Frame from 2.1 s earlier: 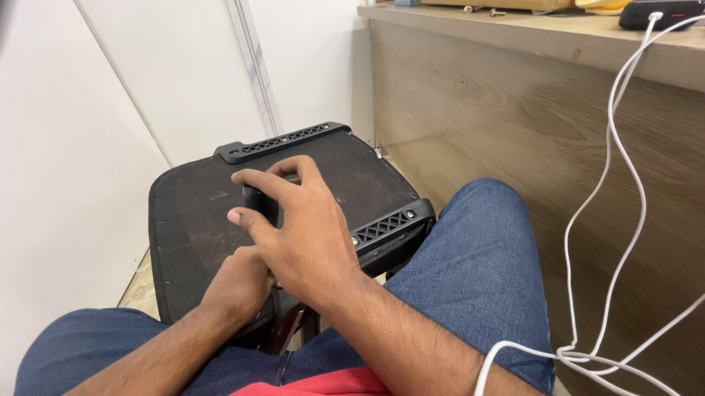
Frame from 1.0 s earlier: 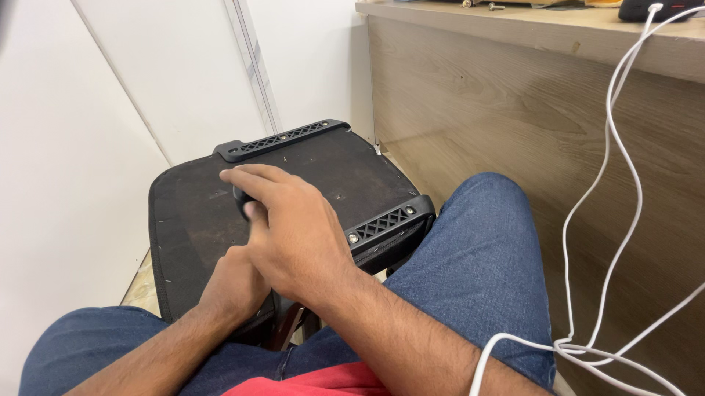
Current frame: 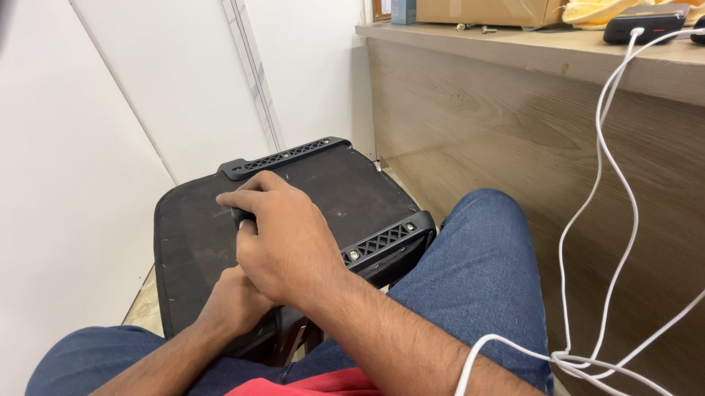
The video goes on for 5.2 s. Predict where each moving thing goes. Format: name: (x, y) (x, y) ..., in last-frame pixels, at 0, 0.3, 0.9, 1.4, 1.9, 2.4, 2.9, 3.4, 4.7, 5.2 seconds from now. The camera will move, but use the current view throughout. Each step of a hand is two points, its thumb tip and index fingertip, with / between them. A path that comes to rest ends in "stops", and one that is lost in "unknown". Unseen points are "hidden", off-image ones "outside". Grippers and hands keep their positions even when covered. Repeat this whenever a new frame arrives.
black-handled screwdriver: (240, 217) (251, 222) (249, 223) (259, 237) (259, 233) (270, 220) (254, 222) (261, 224) (257, 215) (261, 220)
left hand: (283, 288)/(283, 282) (282, 295)/(275, 279) (276, 284)/(267, 288) (280, 283)/(270, 289) (275, 282)/(277, 286) (275, 274)/(278, 274) (274, 260)/(276, 253) (273, 266)/(267, 268) (274, 266)/(276, 251) (271, 268)/(279, 243)
right hand: (246, 222)/(221, 200) (227, 223)/(226, 202) (239, 227)/(226, 203) (241, 232)/(242, 218) (253, 240)/(244, 186) (246, 231)/(280, 157) (261, 254)/(280, 193) (259, 256)/(274, 202) (254, 226)/(240, 179) (267, 230)/(253, 176)

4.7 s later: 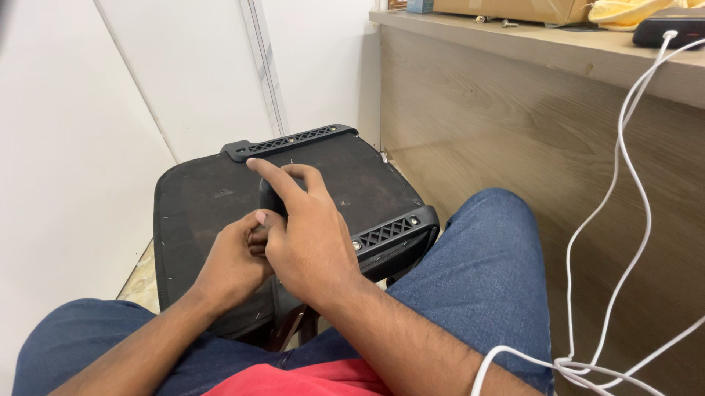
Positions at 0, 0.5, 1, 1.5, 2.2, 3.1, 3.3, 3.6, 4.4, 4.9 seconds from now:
black-handled screwdriver: (270, 200) (274, 206) (297, 228) (334, 219) (365, 236) (358, 235) (356, 236) (354, 237) (361, 251) (358, 245)
left hand: (281, 253)/(284, 238) (278, 254)/(287, 230) (285, 269)/(288, 240) (284, 275)/(285, 271) (287, 275)/(283, 275) stops
right hand: (266, 211)/(254, 161) (279, 216)/(268, 159) (295, 228)/(302, 170) (347, 185)/(376, 176) (386, 203)/(406, 213) (378, 202)/(395, 210) (376, 205)/(393, 212) (373, 204)/(390, 211) (381, 220)/(400, 230) (387, 220)/(392, 216)

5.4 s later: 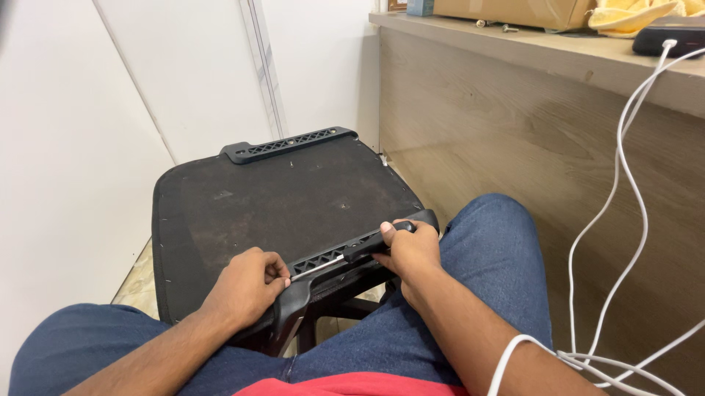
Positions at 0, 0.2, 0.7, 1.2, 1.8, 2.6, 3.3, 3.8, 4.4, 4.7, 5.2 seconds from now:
right hand: (387, 225)/(392, 228) (385, 223)/(389, 228) (383, 219)/(394, 231) (385, 219)/(392, 236) (385, 220)/(387, 214) (377, 215)/(386, 232) (385, 227)/(384, 218) (383, 228)/(383, 220) (384, 231)/(385, 222) (380, 224)/(383, 228) (372, 216)/(382, 229)

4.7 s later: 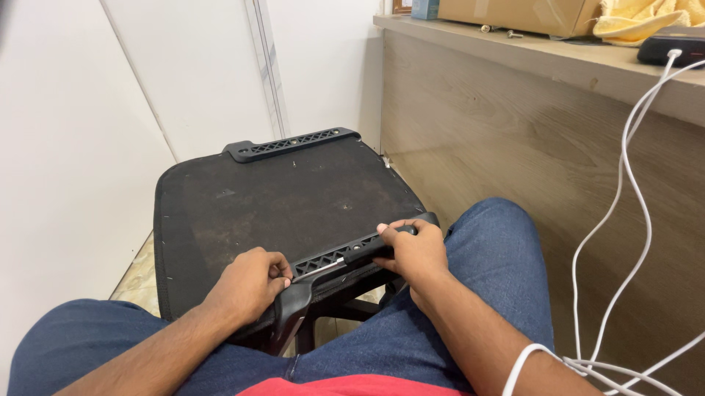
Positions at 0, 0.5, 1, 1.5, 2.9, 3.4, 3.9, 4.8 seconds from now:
black-handled screwdriver: (357, 253) (356, 250) (358, 255) (353, 266) stops
right hand: (383, 227)/(386, 231) (376, 218)/(385, 231) (385, 226)/(386, 231) (360, 274)/(365, 253) (378, 240)/(374, 251) (375, 229)/(375, 248) (379, 233)/(387, 250) (386, 225)/(379, 252)

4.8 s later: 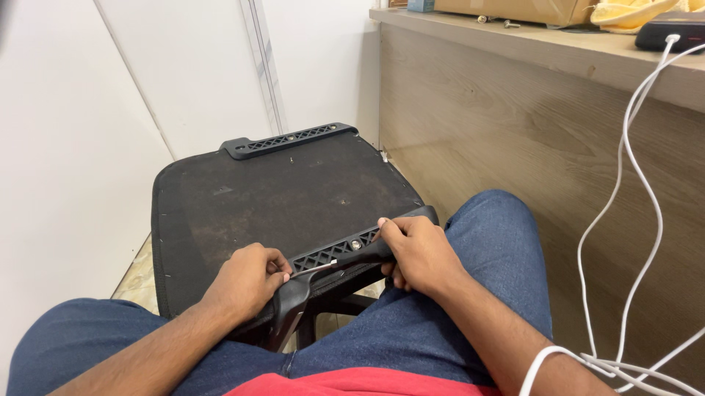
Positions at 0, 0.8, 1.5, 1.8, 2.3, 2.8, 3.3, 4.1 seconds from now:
right hand: (383, 220)/(377, 247) (369, 230)/(372, 229) (376, 233)/(375, 222) (375, 227)/(375, 237) (376, 228)/(380, 239) (376, 237)/(373, 230) (372, 225)/(375, 239) (371, 231)/(372, 235)

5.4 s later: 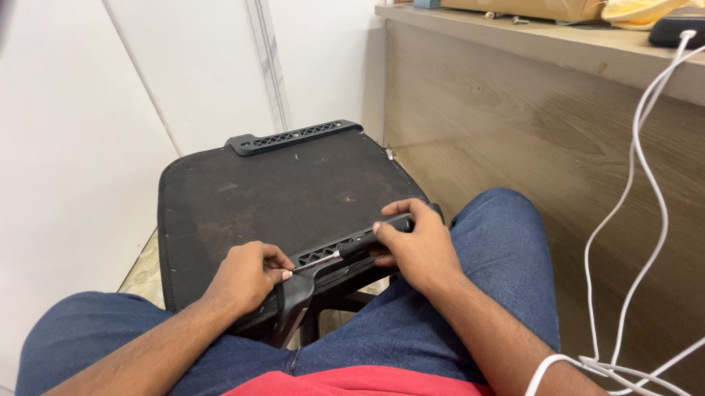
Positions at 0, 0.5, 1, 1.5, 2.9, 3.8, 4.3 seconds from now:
black-handled screwdriver: (355, 246) (323, 198) (305, 213) (301, 216) (256, 207) (262, 204) (261, 210)
left hand: (289, 274)/(289, 271) (268, 269)/(270, 260) (278, 280)/(280, 268) (284, 274)/(284, 268) (289, 270)/(286, 266) (288, 268)/(283, 274) (283, 264)/(278, 273)
right hand: (377, 223)/(385, 212) (329, 183)/(347, 158) (314, 196)/(309, 160) (316, 207)/(287, 169) (225, 231)/(233, 182) (246, 219)/(237, 187) (238, 223)/(233, 199)

